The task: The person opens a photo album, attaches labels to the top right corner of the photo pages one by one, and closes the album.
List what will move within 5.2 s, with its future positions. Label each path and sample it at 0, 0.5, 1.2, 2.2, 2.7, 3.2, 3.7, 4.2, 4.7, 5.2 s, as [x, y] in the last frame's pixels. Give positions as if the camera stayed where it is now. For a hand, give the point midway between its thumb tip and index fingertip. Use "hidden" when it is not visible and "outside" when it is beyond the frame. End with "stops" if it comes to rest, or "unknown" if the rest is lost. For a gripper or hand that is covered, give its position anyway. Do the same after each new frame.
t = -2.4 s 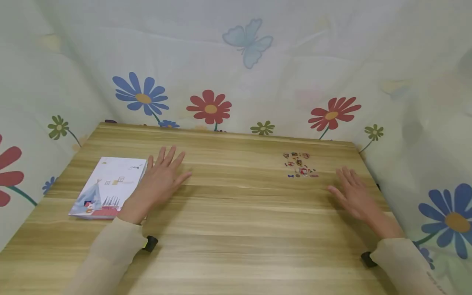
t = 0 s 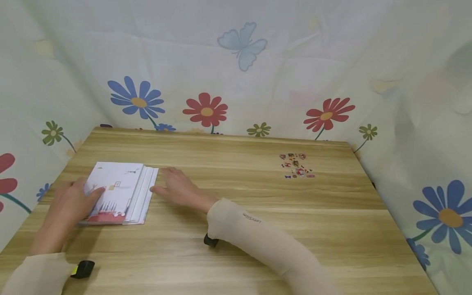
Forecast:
white photo album: [118, 193] [120, 195] [142, 198] [175, 201] [193, 201] [209, 201] [223, 201] [234, 200] [238, 200] [246, 201]
left hand: [91, 183] [98, 184] [119, 189] [151, 189] [168, 188] [184, 188] [199, 188] [211, 185] [216, 186] [223, 189]
right hand: [154, 178] [148, 179] [160, 178] [187, 178] [202, 179] [217, 180] [230, 180] [241, 180] [244, 180] [249, 180]

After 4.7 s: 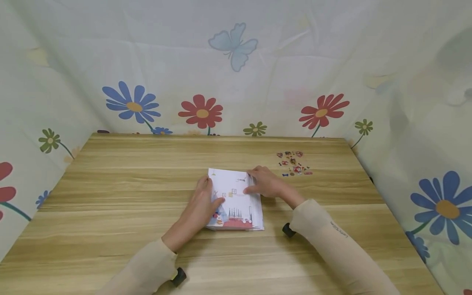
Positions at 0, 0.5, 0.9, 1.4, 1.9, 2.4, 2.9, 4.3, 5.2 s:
white photo album: [234, 199] [242, 200] [243, 201] [242, 200] [242, 200] [241, 200] [239, 199] [231, 201] [218, 202]
left hand: [213, 187] [220, 189] [223, 191] [239, 205] [240, 212] [240, 213] [241, 214] [198, 194] [170, 209]
right hand: [241, 179] [246, 180] [247, 180] [246, 180] [247, 180] [248, 174] [248, 172] [240, 180] [241, 180]

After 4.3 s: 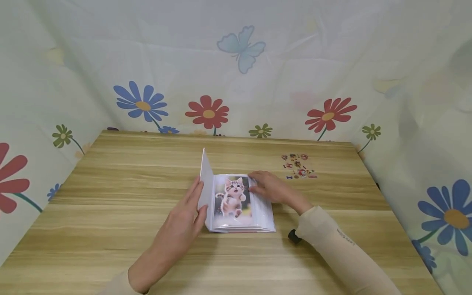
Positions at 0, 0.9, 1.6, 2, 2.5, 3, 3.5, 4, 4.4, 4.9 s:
white photo album: [235, 201] [221, 201] stops
left hand: [202, 193] [174, 206] [176, 212] [178, 217] [182, 214] [210, 195] [238, 183] [259, 178] [271, 174] [279, 177]

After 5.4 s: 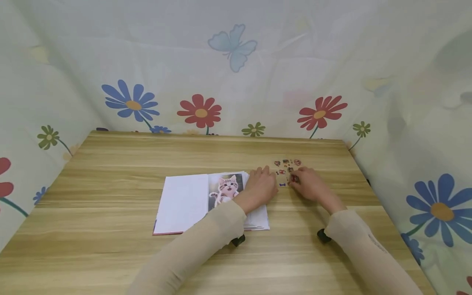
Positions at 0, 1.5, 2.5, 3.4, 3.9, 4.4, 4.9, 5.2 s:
clear sticker sheet: [290, 174] [288, 198] [288, 202] [288, 201] [281, 199] [290, 196] [282, 198] [282, 198]
small sticker: [277, 163] [278, 186] hidden hidden [278, 188] [282, 182] [284, 180] [284, 178]
left hand: [269, 180] [272, 194] [272, 194] [272, 194] [272, 195] [272, 197] [272, 194] [265, 190]
right hand: [285, 178] [283, 190] [272, 185] [273, 186] [274, 186] [278, 181] [281, 178] [279, 176]

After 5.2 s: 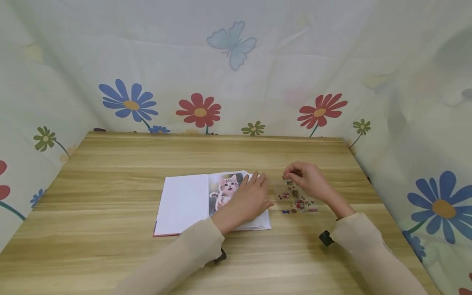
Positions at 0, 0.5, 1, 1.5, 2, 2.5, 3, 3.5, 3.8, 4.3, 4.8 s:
small sticker: [285, 178] [278, 176] [267, 176] [256, 179] [245, 178] [239, 176] stops
left hand: [266, 189] [246, 185] [230, 188] [223, 192] stops
right hand: [280, 176] [272, 173] [262, 173] [250, 177] [240, 176] [234, 172] stops

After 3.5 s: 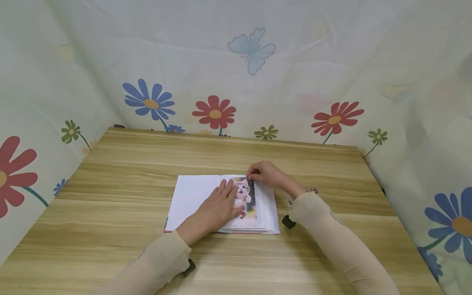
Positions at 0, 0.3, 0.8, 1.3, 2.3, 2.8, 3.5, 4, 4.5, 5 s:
right hand: [243, 177] [243, 177] [244, 173] [245, 174] [241, 194] [240, 191] [243, 182] [247, 178] [242, 194] [242, 194]

